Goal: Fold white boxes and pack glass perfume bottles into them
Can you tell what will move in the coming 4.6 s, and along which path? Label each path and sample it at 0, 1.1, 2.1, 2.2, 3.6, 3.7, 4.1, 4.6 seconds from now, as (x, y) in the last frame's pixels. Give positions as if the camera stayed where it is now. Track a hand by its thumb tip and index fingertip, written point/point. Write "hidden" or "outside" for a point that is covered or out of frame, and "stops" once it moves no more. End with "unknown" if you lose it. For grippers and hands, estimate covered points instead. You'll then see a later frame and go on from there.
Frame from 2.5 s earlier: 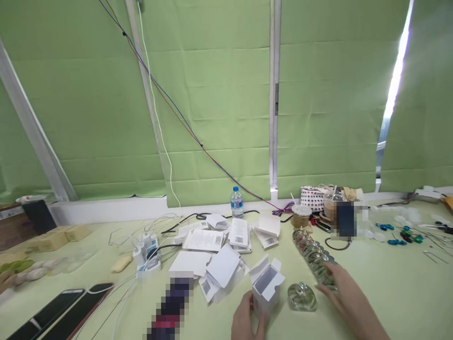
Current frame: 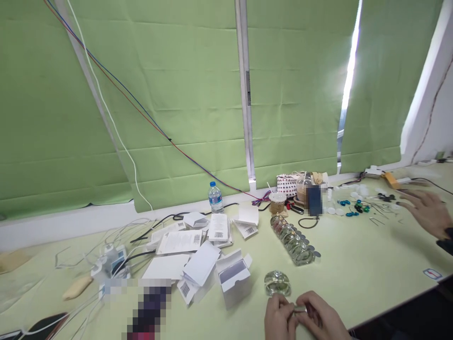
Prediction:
round glass perfume bottle: (277, 284) (277, 284) (284, 299) (284, 299) (284, 298) (284, 298) (282, 301) (279, 297)
silver perfume cap: (300, 310) (312, 288) hidden hidden hidden hidden hidden (292, 284)
small silver spray nozzle: hidden (296, 305) (280, 274) (280, 274) (280, 273) (280, 273) (278, 278) (276, 283)
left hand: (293, 317)/(301, 313) (291, 306)/(296, 304) (274, 291)/(279, 268) (273, 290)/(278, 268) (273, 291)/(277, 268) (273, 291)/(277, 268) (272, 296)/(275, 271) (273, 301)/(273, 274)

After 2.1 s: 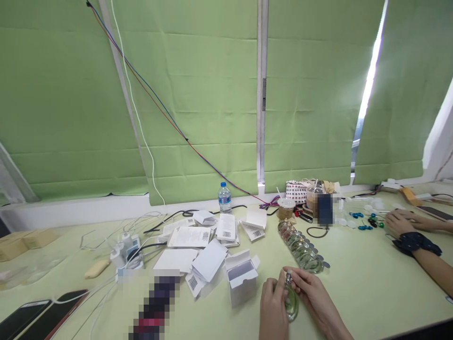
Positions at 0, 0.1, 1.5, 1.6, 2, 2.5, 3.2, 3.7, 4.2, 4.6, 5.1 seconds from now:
round glass perfume bottle: (290, 303) (290, 303) (290, 302) (290, 302) (288, 305) (285, 300) (285, 299) (285, 298) (285, 301) (286, 307) (271, 264)
silver perfume cap: hidden hidden hidden hidden hidden (299, 289) (292, 277) (284, 285) (281, 292) (284, 296) (290, 257)
small silver spray nozzle: (288, 278) (288, 278) (287, 277) (288, 277) (285, 282) (282, 286) (282, 286) hidden hidden hidden hidden
left hand: (280, 294)/(287, 272) (279, 293)/(286, 271) (280, 294)/(284, 271) (280, 294)/(284, 272) (278, 298)/(282, 274) (279, 303)/(280, 277) (278, 306)/(277, 276) (279, 308)/(277, 276) (282, 306)/(279, 278) (284, 308)/(282, 283) (231, 293)/(220, 276)
right hand: (290, 272)/(284, 269) (290, 273)/(284, 270) (288, 273)/(284, 271) (288, 272)/(284, 272) (286, 275)/(281, 276) (301, 282)/(293, 271) (298, 278)/(292, 267) (287, 287)/(278, 277) (291, 296)/(277, 281) (288, 302)/(274, 289) (284, 266)/(282, 255)

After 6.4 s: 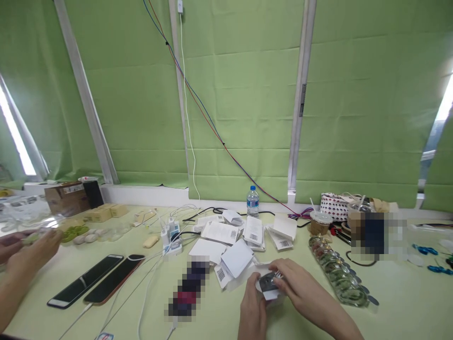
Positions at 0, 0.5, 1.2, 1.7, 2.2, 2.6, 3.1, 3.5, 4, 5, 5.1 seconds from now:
white perfume box with green flower picture: (269, 290) (267, 290) (267, 287) (266, 285) (268, 281) stops
left hand: (262, 295)/(258, 274) (261, 295)/(258, 275) (263, 292)/(256, 273) (262, 290)/(252, 275) (263, 288)/(255, 277) (262, 291)/(262, 281) (260, 291)/(262, 278) (261, 292)/(260, 276) (258, 294)/(254, 272) (260, 277)/(260, 285) (259, 276)/(259, 285)
right hand: (278, 279)/(270, 277) (274, 287)/(264, 275) (280, 280)/(270, 278) (279, 281)/(270, 288) (278, 272)/(273, 271) (279, 269)/(284, 255) (280, 266)/(280, 257) (271, 260)/(270, 266) (272, 270)/(265, 273) (278, 271)/(270, 269) (279, 271)/(273, 267)

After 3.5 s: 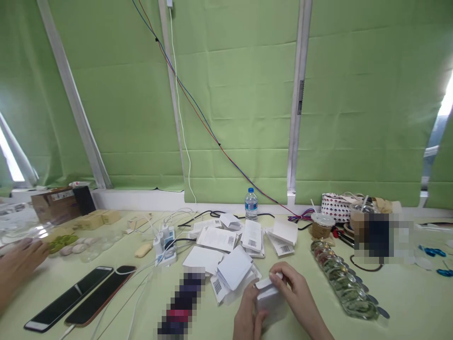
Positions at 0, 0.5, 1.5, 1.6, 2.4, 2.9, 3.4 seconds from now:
left hand: (261, 307)/(260, 289) (257, 309)/(253, 283) (259, 293)/(259, 301) (259, 292)/(259, 301) (260, 292)/(258, 299) (259, 292)/(258, 298) (260, 293)/(258, 304)
right hand: (272, 273)/(270, 279) (272, 284)/(265, 287) (280, 285)/(270, 282) (280, 285)/(273, 280) (285, 283)/(287, 294) stops

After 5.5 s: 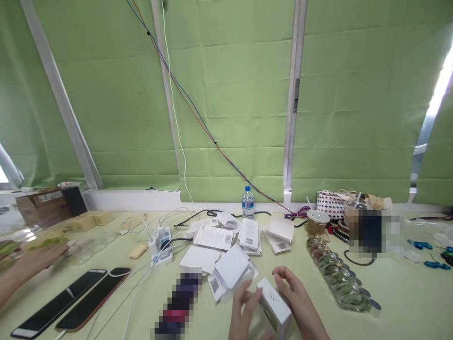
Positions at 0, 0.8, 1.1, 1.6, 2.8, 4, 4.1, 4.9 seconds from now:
white perfume box with green flower picture: (273, 306) (276, 308) (277, 308) (276, 309) (274, 307) (276, 324) (276, 325) (284, 329)
right hand: (276, 276)/(276, 277) (286, 307)/(277, 294) (288, 308)/(277, 292) (283, 318)/(279, 296) (281, 319)/(286, 283) outside/(283, 283) outside/(283, 282) outside/(287, 283)

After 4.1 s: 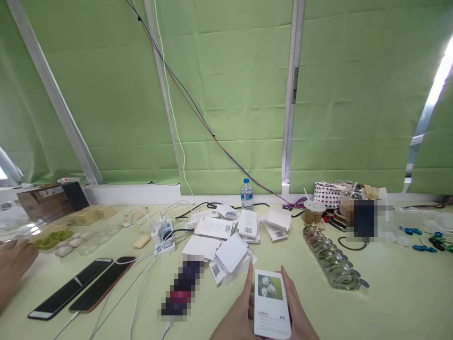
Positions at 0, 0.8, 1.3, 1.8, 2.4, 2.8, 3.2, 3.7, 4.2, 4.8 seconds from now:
white perfume box with green flower picture: (270, 302) (279, 305) (286, 267) (297, 259) (283, 227) (278, 220) stops
flat white carton with gardenia picture: (277, 231) (277, 231) (277, 231) (272, 220) (265, 204) (259, 261) (275, 291) (282, 308) (273, 292) (263, 287)
plain white cardboard insert: (280, 218) (280, 218) (280, 218) (278, 215) (250, 189) (226, 234) (254, 257) (282, 268) (296, 273) (298, 261)
left hand: outside/(248, 265) outside/(270, 272) (282, 264)/(278, 231) (280, 235)/(282, 232) (249, 204)/(252, 206) (233, 233)/(227, 236) (257, 256)/(251, 257) (260, 265)/(255, 268) (253, 252)/(249, 256) (240, 258)/(231, 264)
right hand: (262, 330)/(278, 266) (273, 326)/(282, 267) (294, 269)/(289, 250) (310, 271)/(302, 249) (288, 229)/(288, 222) (279, 219)/(281, 213) (272, 253)/(265, 246) (288, 267)/(285, 265) (298, 292)/(289, 270) (302, 285)/(290, 265)

